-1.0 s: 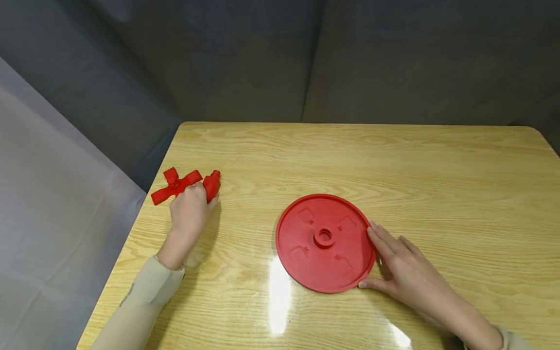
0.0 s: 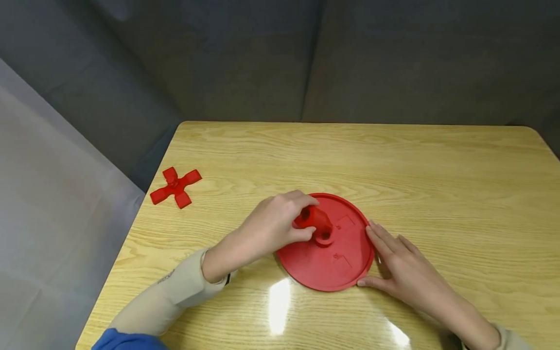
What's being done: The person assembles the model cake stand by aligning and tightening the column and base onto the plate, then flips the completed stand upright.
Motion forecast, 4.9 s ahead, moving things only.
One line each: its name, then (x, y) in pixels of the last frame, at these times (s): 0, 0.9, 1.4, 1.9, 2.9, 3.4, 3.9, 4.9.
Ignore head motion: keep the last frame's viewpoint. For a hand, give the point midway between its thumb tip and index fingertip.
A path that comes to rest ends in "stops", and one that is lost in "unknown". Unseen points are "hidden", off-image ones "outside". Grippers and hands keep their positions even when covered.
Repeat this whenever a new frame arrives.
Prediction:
red cylindrical column: (316, 222) (324, 226) (325, 228) stops
left hand: (322, 216) (339, 222) (339, 225) (340, 231) (337, 227) stops

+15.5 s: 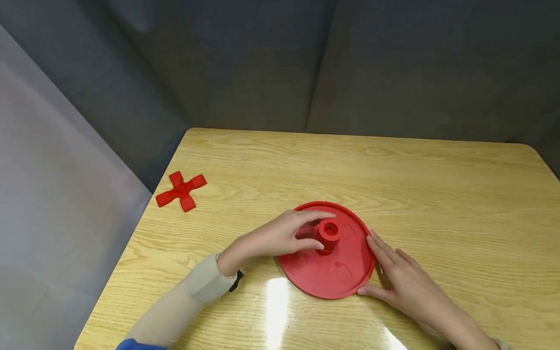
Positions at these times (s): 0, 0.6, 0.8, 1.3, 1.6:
left hand: (336, 231) (260, 216) (217, 212) (167, 207) (173, 206)

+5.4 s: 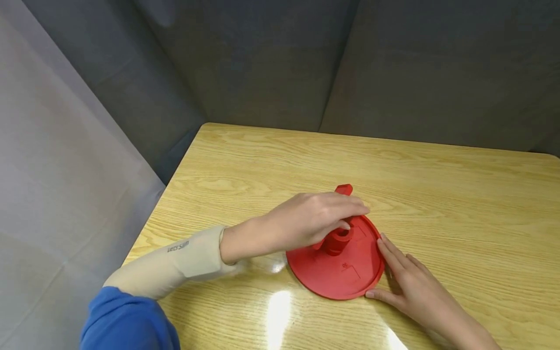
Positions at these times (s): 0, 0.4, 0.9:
red cross-shaped base: (343, 202) (345, 208) (338, 214)
left hand: (364, 219) (370, 231) (377, 246)

